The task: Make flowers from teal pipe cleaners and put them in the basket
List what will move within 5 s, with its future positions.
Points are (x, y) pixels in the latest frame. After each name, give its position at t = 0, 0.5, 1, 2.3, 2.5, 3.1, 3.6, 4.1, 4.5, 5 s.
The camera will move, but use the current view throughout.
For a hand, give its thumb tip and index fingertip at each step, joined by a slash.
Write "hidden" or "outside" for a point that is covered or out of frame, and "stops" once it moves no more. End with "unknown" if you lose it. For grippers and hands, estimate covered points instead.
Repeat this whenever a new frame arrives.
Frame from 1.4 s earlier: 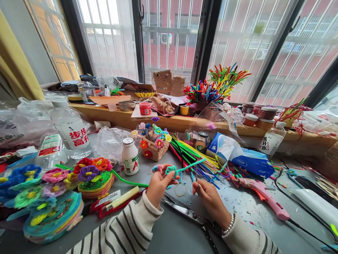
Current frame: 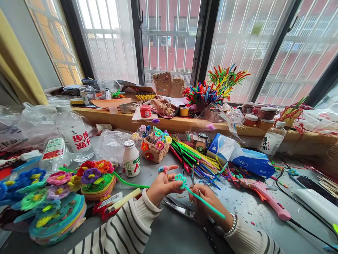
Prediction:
teal pipe cleaner flower with stem: (183, 183) (180, 178) (170, 168) (180, 178) (180, 177) (174, 173) (171, 170) (176, 176) (175, 174) (176, 176)
small silver scissors: (193, 181) (187, 192) (202, 185) (183, 192) (182, 189) (186, 185) (203, 170) (182, 188) stops
left hand: (183, 181)/(177, 168) (181, 176)/(173, 168) (170, 168)/(166, 166) (180, 175)/(172, 178) (180, 175)/(173, 179) (174, 171)/(170, 172) (171, 167)/(168, 166) (178, 173)/(175, 174) (175, 172)/(172, 172) (176, 172)/(173, 173)
right hand: (193, 187)/(192, 202) (184, 199)/(193, 208) (194, 191)/(196, 196) (178, 196)/(186, 208) (178, 195)/(183, 210) (181, 191)/(190, 205) (202, 173)/(198, 186) (182, 194)/(181, 208) (181, 195)/(181, 213) (180, 194)/(182, 213)

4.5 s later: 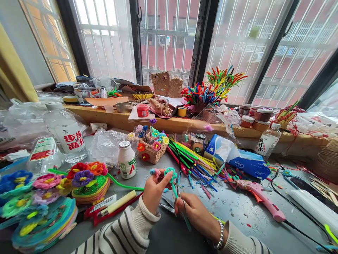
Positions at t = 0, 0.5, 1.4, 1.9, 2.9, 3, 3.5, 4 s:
teal pipe cleaner flower with stem: (172, 176) (173, 179) (172, 176) (171, 176) (171, 178) (171, 178) (173, 185) (159, 169)
small silver scissors: (178, 191) (179, 192) (179, 191) (183, 188) (195, 182) (192, 183) (190, 188) (193, 184)
left hand: (172, 174)/(169, 175) (173, 174)/(170, 176) (173, 175)/(173, 173) (171, 173)/(173, 174) (173, 172)/(171, 177) (173, 171)/(172, 178) (178, 183)/(175, 180) (163, 170)/(161, 163)
right hand: (178, 199)/(178, 217) (177, 198)/(178, 217) (177, 201)/(181, 217) (179, 195)/(185, 212) (196, 184)/(199, 192) (194, 189)/(197, 194) (187, 192)/(191, 196) (191, 191)/(193, 195)

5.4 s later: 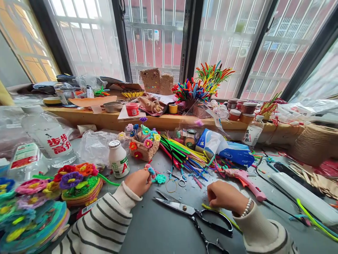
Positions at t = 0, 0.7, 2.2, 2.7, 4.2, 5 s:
yellow pipe cleaner: (221, 214) (201, 192) (182, 159) (177, 163) (190, 156) (149, 155)
left hand: (151, 180)/(151, 181) (174, 181)/(175, 174) (171, 174)/(171, 179) (171, 173)/(170, 165) (168, 175)/(163, 176) (161, 163)/(163, 166)
right hand: (216, 202)/(213, 203) (185, 170)/(185, 172) (191, 150)/(188, 152) (184, 155)/(180, 156) (197, 148)/(193, 152) (168, 173)/(167, 177)

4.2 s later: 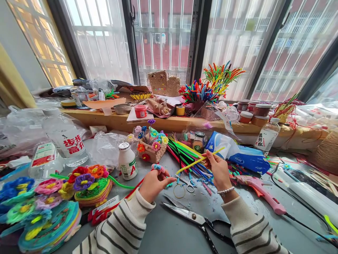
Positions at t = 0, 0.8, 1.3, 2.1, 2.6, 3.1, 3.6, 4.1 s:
yellow pipe cleaner: (200, 160) (158, 158) (171, 166) (166, 168) (152, 163) (169, 192) (165, 206) (165, 206)
left hand: (176, 179)/(172, 180) (170, 167)/(172, 170) (157, 159)/(158, 159) (171, 167)/(171, 169) (154, 159)/(157, 160) (177, 174)/(180, 178) (184, 178)/(185, 188) (184, 181)/(182, 183)
right hand: (207, 152)/(202, 156) (177, 178)/(176, 182) (194, 178)/(195, 183) (184, 186)/(185, 187) (181, 180)/(182, 186) (187, 168)/(184, 161) (184, 173)/(181, 175) (185, 175)/(186, 177)

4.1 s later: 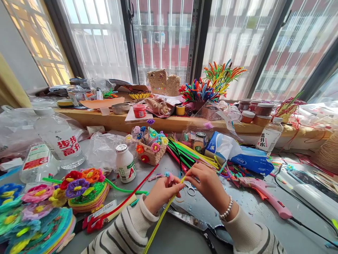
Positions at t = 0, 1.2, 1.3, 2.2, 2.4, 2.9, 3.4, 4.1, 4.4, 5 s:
small silver scissors: (191, 190) hidden hidden hidden hidden hidden hidden (190, 187) (195, 182) (195, 187)
yellow pipe cleaner: (165, 211) (164, 218) (167, 222) (170, 221) (167, 220) (168, 220) (181, 213) (176, 218) (167, 218) (169, 216)
left hand: (185, 184)/(183, 186) (187, 187)/(185, 194) (187, 185)/(185, 193) (188, 192)/(185, 196) (187, 191)/(183, 196) (191, 199)/(188, 204) (189, 192)/(186, 198) (183, 189)/(179, 188) (183, 188)/(182, 195) (179, 186)/(181, 189)
right hand: (186, 178)/(187, 180) (187, 180)/(188, 185) (186, 178)/(186, 182) (184, 183)/(185, 190) (184, 182)/(185, 186) (186, 187)/(194, 197) (186, 175)/(187, 187) (199, 190)/(197, 188) (201, 188)/(200, 189) (194, 198)/(201, 205)

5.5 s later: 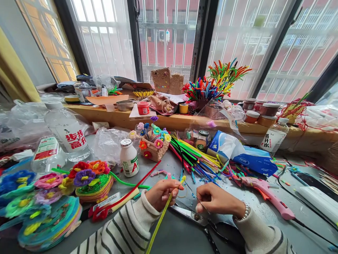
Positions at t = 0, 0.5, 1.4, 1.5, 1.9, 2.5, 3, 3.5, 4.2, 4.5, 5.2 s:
small silver scissors: (195, 197) (195, 195) (193, 196) (193, 196) (193, 198) (196, 200) (197, 203) (195, 197) (198, 192) (197, 187) (205, 190)
yellow pipe cleaner: (164, 211) (162, 212) (157, 214) (157, 214) (157, 214) (157, 215) (157, 215) (157, 215) (163, 211) (164, 208) (164, 208)
left hand: (180, 184)/(183, 189) (181, 184)/(183, 191) (180, 186)/(182, 193) (180, 187)/(182, 193) (181, 188)/(182, 195) (182, 191)/(184, 198) (183, 192)/(184, 199) (182, 187)/(184, 195) (188, 185)/(188, 180) (180, 177)/(177, 178) (175, 179)/(175, 178)
right hand: (195, 211)/(206, 209) (196, 207)/(210, 206) (194, 207)/(206, 213) (195, 207)/(206, 214) (196, 206)/(206, 218) (197, 211)/(206, 221) (201, 215)/(207, 222) (194, 205)/(207, 210) (202, 197)/(211, 210) (204, 192)/(210, 206) (212, 194)/(211, 194)

